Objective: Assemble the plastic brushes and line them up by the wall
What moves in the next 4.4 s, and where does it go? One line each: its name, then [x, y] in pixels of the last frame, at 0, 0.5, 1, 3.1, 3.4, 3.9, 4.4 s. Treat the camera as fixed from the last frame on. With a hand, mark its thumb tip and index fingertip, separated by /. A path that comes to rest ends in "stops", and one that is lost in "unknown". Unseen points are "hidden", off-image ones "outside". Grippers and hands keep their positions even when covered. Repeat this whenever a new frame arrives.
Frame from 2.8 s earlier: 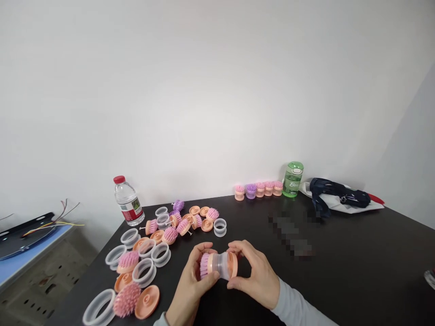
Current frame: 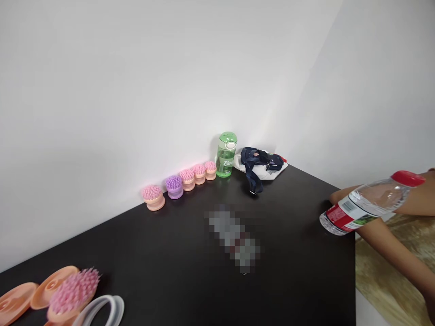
pink brush head: [73, 295] [73, 295] [73, 295] [76, 299] [60, 325] outside outside
clear plastic ring: [101, 313] [101, 313] [101, 313] [101, 313] [101, 313] outside outside

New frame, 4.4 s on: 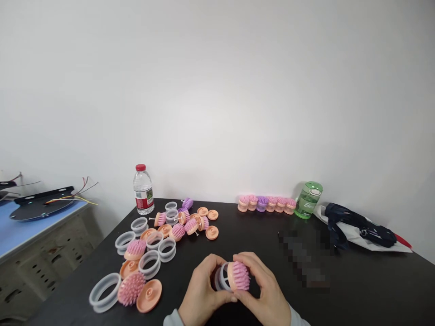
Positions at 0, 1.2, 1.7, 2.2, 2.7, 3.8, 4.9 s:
pink brush head: [238, 276] [248, 298] outside hidden hidden hidden hidden
clear plastic ring: [222, 278] [228, 304] [225, 282] [211, 269] [222, 262] outside [167, 325]
left hand: [241, 302]/[230, 274] [235, 285]/[237, 300] [228, 266]/[231, 271] [215, 251]/[217, 255] [232, 269]/[227, 264] outside outside
right hand: [238, 290]/[232, 262] [239, 314]/[245, 292] [242, 294]/[239, 267] unknown

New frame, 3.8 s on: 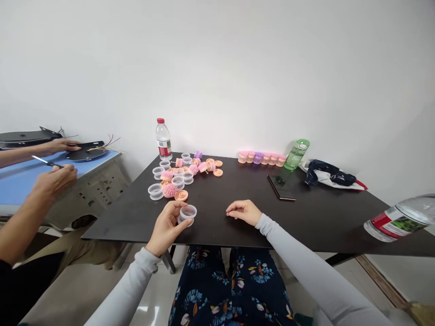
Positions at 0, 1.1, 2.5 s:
clear plastic ring: [187, 215] [187, 213] [196, 219]
left hand: [193, 219]/[187, 208] [193, 216]/[185, 205] [192, 230]/[196, 209]
right hand: [227, 213]/[226, 213] [231, 210]/[231, 210] [206, 167]/[207, 162]

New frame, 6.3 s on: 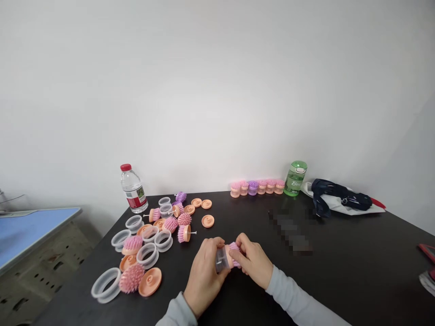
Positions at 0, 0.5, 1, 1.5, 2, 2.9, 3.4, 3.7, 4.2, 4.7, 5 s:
clear plastic ring: [222, 259] [214, 263] [213, 266] [207, 263] [199, 242] [224, 257] [237, 243] [238, 240] [228, 246] [226, 245] [225, 252]
pink brush head: [232, 254] [226, 256] [223, 260] [214, 258] [183, 241] [214, 256] [234, 235] [232, 233] [219, 245] [215, 244] [215, 254]
orange round cap: [208, 221] [208, 221] [208, 221] [208, 221] [207, 222] [231, 256] [239, 258] [239, 257] [237, 262] [236, 261] [235, 269]
left hand: [227, 266]/[225, 247] [222, 277]/[221, 255] [221, 280]/[220, 254] [214, 274]/[215, 250] [200, 243]/[187, 229] [223, 269]/[215, 251] unknown
right hand: [232, 249]/[237, 251] [230, 270]/[230, 235] [227, 266]/[226, 241] [219, 265]/[218, 243] [201, 228]/[204, 214] [220, 284]/[225, 242] [235, 278]/[229, 244] [239, 279]/[230, 244] [237, 284]/[231, 245] [239, 270]/[231, 251] [243, 269]/[230, 265]

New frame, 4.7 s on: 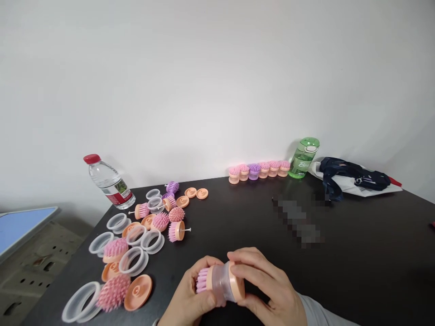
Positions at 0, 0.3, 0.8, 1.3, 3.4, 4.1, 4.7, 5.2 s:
clear plastic ring: [222, 282] [221, 295] [231, 293] [225, 276] hidden [223, 179] stops
pink brush head: [205, 281] [206, 295] [215, 298] [210, 281] [221, 172] stops
orange round cap: [237, 282] [236, 293] [243, 289] [235, 273] [220, 184] stops
pink brush head: [177, 231] [177, 231] [177, 231] [177, 231] [177, 231] [181, 242] [168, 250] [168, 250]
pink brush head: [177, 215] [177, 215] [177, 215] [177, 215] [177, 215] [189, 223] [224, 227] [233, 235]
left hand: [218, 299]/[225, 275] [211, 285]/[228, 289] outside/[230, 285] [232, 306]/[223, 267] [211, 272]/[211, 243] [171, 252]/[186, 229] [143, 250]/[152, 240] [153, 242]/[152, 227]
right hand: [242, 296]/[229, 272] [247, 295]/[229, 296] [248, 312]/[242, 286] [238, 298]/[230, 249] [217, 180]/[214, 171] [194, 227]/[181, 223] [223, 235]/[221, 219] [230, 245]/[229, 226]

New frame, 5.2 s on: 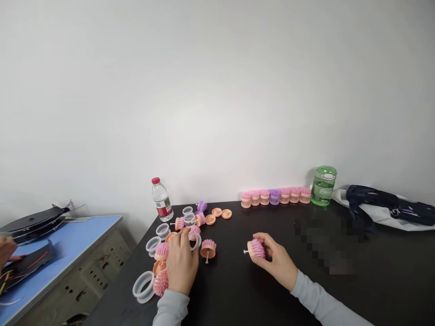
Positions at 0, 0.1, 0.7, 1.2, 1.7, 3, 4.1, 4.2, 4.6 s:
pink brush head: [256, 249] [259, 248] [256, 266] [257, 271] [260, 272] [254, 267] [233, 261] [237, 264] [230, 263]
clear plastic ring: [194, 241] [205, 240] [240, 266] [242, 272] [245, 274] [240, 268] [227, 269] [229, 273] [223, 269]
left hand: [193, 243]/[192, 231] [206, 244]/[201, 230] [246, 279]/[240, 255] [246, 283]/[240, 265] [251, 288]/[243, 265] [244, 278]/[238, 258] [239, 274]/[230, 254] [242, 276]/[232, 256] [227, 276]/[227, 252]
right hand: [254, 256]/[252, 240] [257, 256]/[256, 238] [257, 280]/[252, 251] [254, 281]/[253, 262] [258, 265]/[253, 250] [252, 286]/[250, 248] [235, 235]/[233, 222] [230, 226]/[230, 214] [223, 214]/[225, 209]

